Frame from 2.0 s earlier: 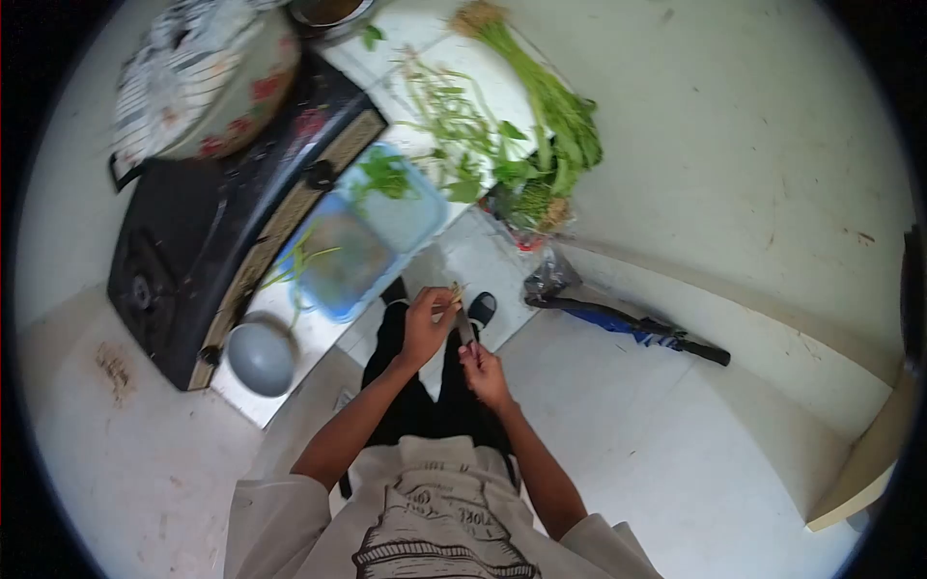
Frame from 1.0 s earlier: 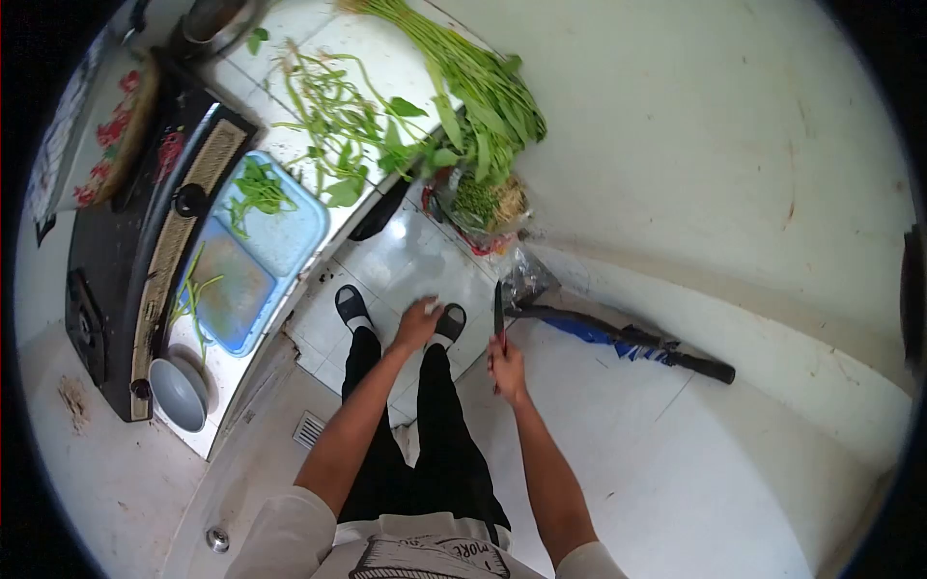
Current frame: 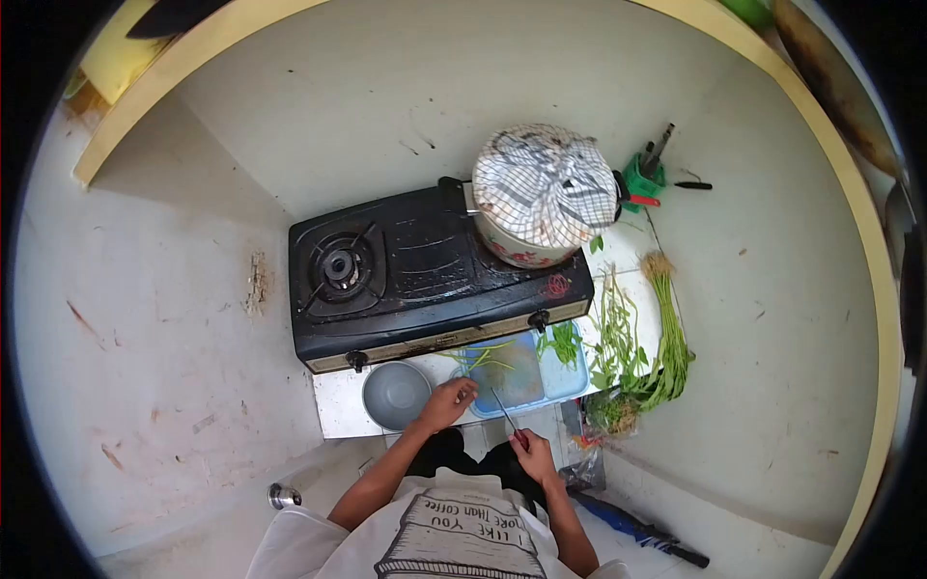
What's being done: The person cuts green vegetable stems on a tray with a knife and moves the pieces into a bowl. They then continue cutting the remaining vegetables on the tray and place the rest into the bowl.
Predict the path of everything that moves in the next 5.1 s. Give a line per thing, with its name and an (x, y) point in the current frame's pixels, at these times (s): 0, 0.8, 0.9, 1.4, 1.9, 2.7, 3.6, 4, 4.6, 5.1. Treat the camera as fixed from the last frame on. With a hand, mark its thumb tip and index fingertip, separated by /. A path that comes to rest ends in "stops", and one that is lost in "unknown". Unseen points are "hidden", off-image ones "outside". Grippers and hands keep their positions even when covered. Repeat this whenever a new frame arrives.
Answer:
kitchen knife with red handle: (510, 420) (550, 375) (547, 366) (543, 326) (545, 317) (546, 336) (517, 398) (512, 400) (535, 395) (553, 415)
small bunch of green stems: (488, 362) (505, 371) (507, 369) (518, 355) (522, 349) (519, 371) (518, 376) (516, 373) (524, 372) (533, 370)
left hand: (474, 396)/(475, 389) (498, 389)/(499, 373) (501, 387)/(502, 373) (510, 372)/(515, 367) (518, 363)/(523, 363) (498, 384)/(502, 382) (499, 387)/(498, 385) (498, 389)/(498, 385) (502, 366)/(503, 358) (524, 377)/(529, 363)
right hand: (511, 437)/(517, 440) (556, 385)/(562, 383) (553, 376)/(560, 377) (535, 349)/(534, 346) (532, 343)/(531, 342) (539, 360)/(540, 360) (522, 418)/(534, 419) (511, 414)/(525, 416) (540, 417)/(547, 416) (563, 429)/(563, 440)

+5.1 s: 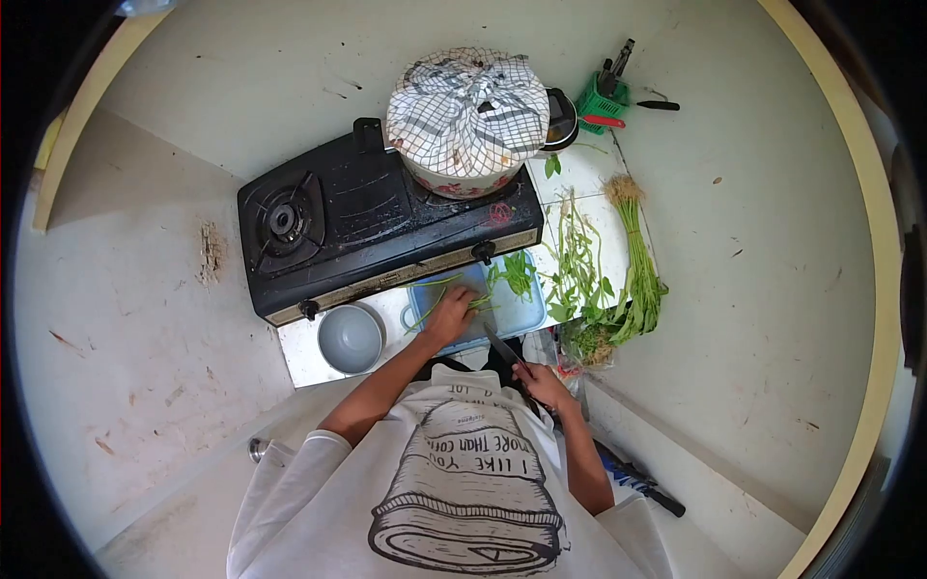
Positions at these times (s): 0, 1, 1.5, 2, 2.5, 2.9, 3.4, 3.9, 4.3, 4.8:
kitchen knife with red handle: (505, 352) (555, 349) (516, 333) (483, 319) (490, 318) (489, 315) (487, 314) (488, 314) (478, 321) (455, 316)
small bunch of green stems: (482, 304) (534, 309) (524, 311) stops
bunch of long green stems: (433, 289) (433, 289) (435, 284) (448, 300) (450, 294) (451, 300) (449, 305) (438, 313) (447, 309) (447, 307)
left hand: (473, 313)/(476, 298) (526, 320)/(535, 308) (448, 301)/(451, 283) (439, 314)/(446, 296) (443, 297)/(446, 288) (441, 308)/(444, 299) (450, 314)/(453, 301) (419, 332)/(418, 311) (431, 320)/(431, 313) (429, 319)/(430, 316)
right hand: (515, 367)/(518, 378) (558, 360)/(557, 379) (525, 347)/(536, 360) (493, 335)/(506, 339) (500, 335)/(511, 339) (499, 331)/(508, 334) (497, 332)/(507, 332) (498, 332)/(507, 330) (489, 340)/(499, 338) (463, 338)/(478, 337)

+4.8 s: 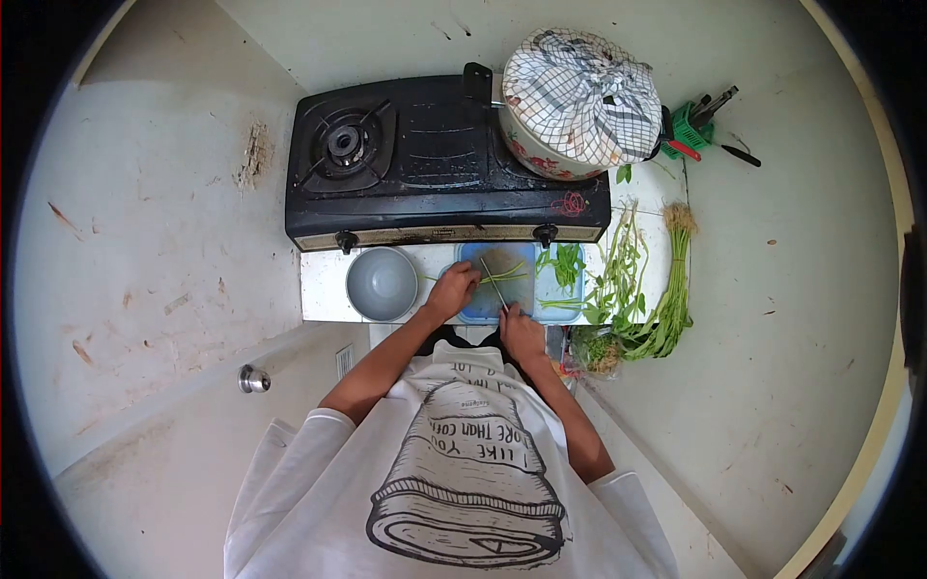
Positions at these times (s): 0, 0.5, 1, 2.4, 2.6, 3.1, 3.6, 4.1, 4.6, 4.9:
kitchen knife with red handle: (497, 289) (504, 289) (552, 311) (493, 292) (519, 302) (531, 338) (526, 319) (523, 308) (534, 302) (558, 306)
bunch of long green stems: (491, 278) (498, 283) (513, 284) (497, 284) (501, 283) (508, 285) (515, 282) (511, 279) (503, 278) (511, 278)
left hand: (472, 285)/(474, 283) (480, 303)/(481, 296) (509, 294)/(512, 279) (468, 295)/(469, 291) (490, 297)/(492, 292) (491, 261)/(496, 255) (507, 291)/(515, 278) (502, 289)/(507, 278) (496, 278)/(499, 267) (511, 280)/(515, 271)
right hand: (500, 313)/(513, 316) (507, 313)/(516, 313) (549, 334)/(554, 339) (494, 317)/(505, 317) (516, 327)/(524, 330) (537, 359)/(545, 365) (532, 330)/(529, 352) (528, 318)/(527, 340) (538, 320)/(545, 328) (563, 324)/(567, 332)

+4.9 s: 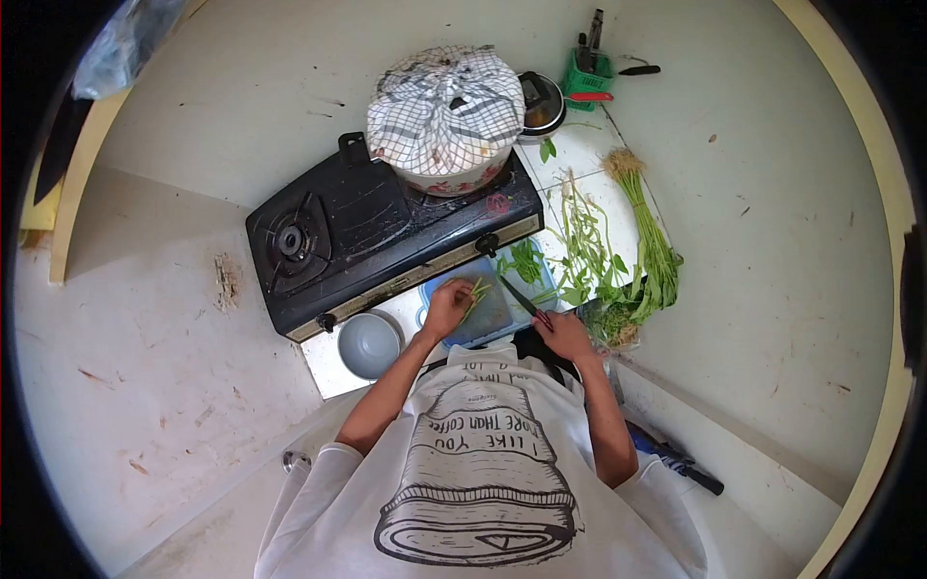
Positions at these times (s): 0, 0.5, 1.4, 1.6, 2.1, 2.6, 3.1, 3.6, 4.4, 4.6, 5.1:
kitchen knife with red handle: (526, 304) (574, 325) (589, 317) (592, 315) (587, 307) (547, 311) (520, 309) (551, 304) (506, 307) stops
short green stem piece: hidden hidden (551, 289) (545, 281) (518, 287) (463, 291) hidden hidden hidden hidden hidden
left hand: (472, 299)/(473, 289) (540, 308)/(542, 300) (543, 300)/(549, 290) (540, 291)/(542, 284) (518, 283)/(522, 278) (454, 302)/(457, 295) (449, 302)/(453, 295) (459, 306)/(462, 289) (450, 309)/(456, 302) (453, 307)/(459, 301) (431, 322)/(432, 311)
right hand: (535, 320)/(547, 325) (576, 344)/(581, 353) (591, 336)/(595, 346) (593, 334)/(598, 345) (589, 327)/(593, 338) (554, 329)/(562, 336) (530, 325)/(540, 329) (555, 322)/(561, 333) (513, 324)/(527, 325) stops

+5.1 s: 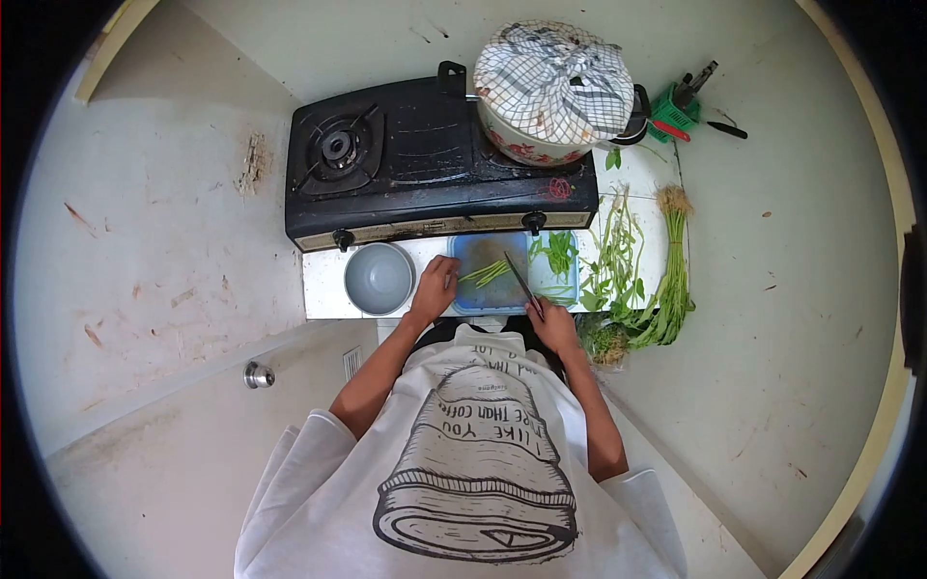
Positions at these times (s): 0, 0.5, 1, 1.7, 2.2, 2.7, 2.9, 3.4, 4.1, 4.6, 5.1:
kitchen knife with red handle: (523, 287) (515, 294) (529, 295) (533, 295) (576, 320) (583, 335) (579, 331) (583, 325) (598, 327) stops
left hand: (454, 276)/(458, 266) (460, 283)/(467, 272) (464, 283)/(465, 272) (467, 278)/(470, 270) (528, 271)/(532, 267) (552, 289)/(558, 282) (522, 268)/(530, 261) (534, 279)/(539, 276) (553, 289)/(560, 288) (585, 263)/(589, 258) (590, 260)/(590, 259)
right hand: (528, 306)/(537, 308) (518, 314)/(528, 318) (531, 316)/(538, 320) (535, 317)/(541, 318) (569, 336)/(565, 345) (575, 349)/(567, 360) (572, 345)/(566, 356) (575, 341)/(569, 352) (590, 340)/(583, 350) stops

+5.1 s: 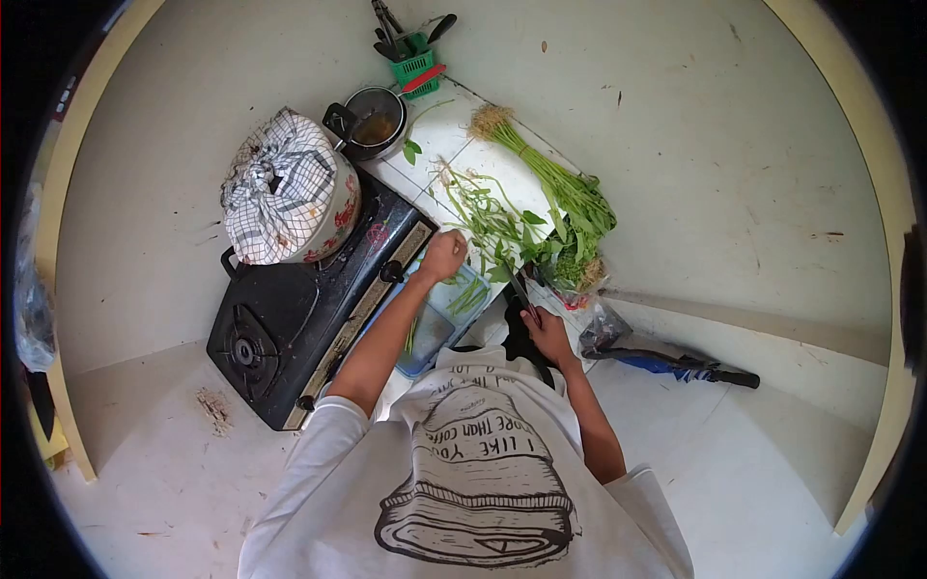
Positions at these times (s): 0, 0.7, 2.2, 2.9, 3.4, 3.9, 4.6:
kitchen knife with red handle: (521, 294) (494, 296) (464, 309) (465, 302) (499, 285) (490, 269) (442, 304)
left hand: (462, 248)/(463, 247) (415, 315)/(414, 313) (401, 344)/(396, 337) (388, 347)/(369, 327) (451, 293)/(452, 284) (404, 298)/(400, 297) (405, 335)/(399, 330)
right hand: (523, 312)/(532, 320) (501, 314)/(511, 317) (473, 326)/(485, 325) (475, 319)/(486, 319) (503, 303)/(512, 311) (498, 288)/(508, 293) (459, 307)/(467, 296)

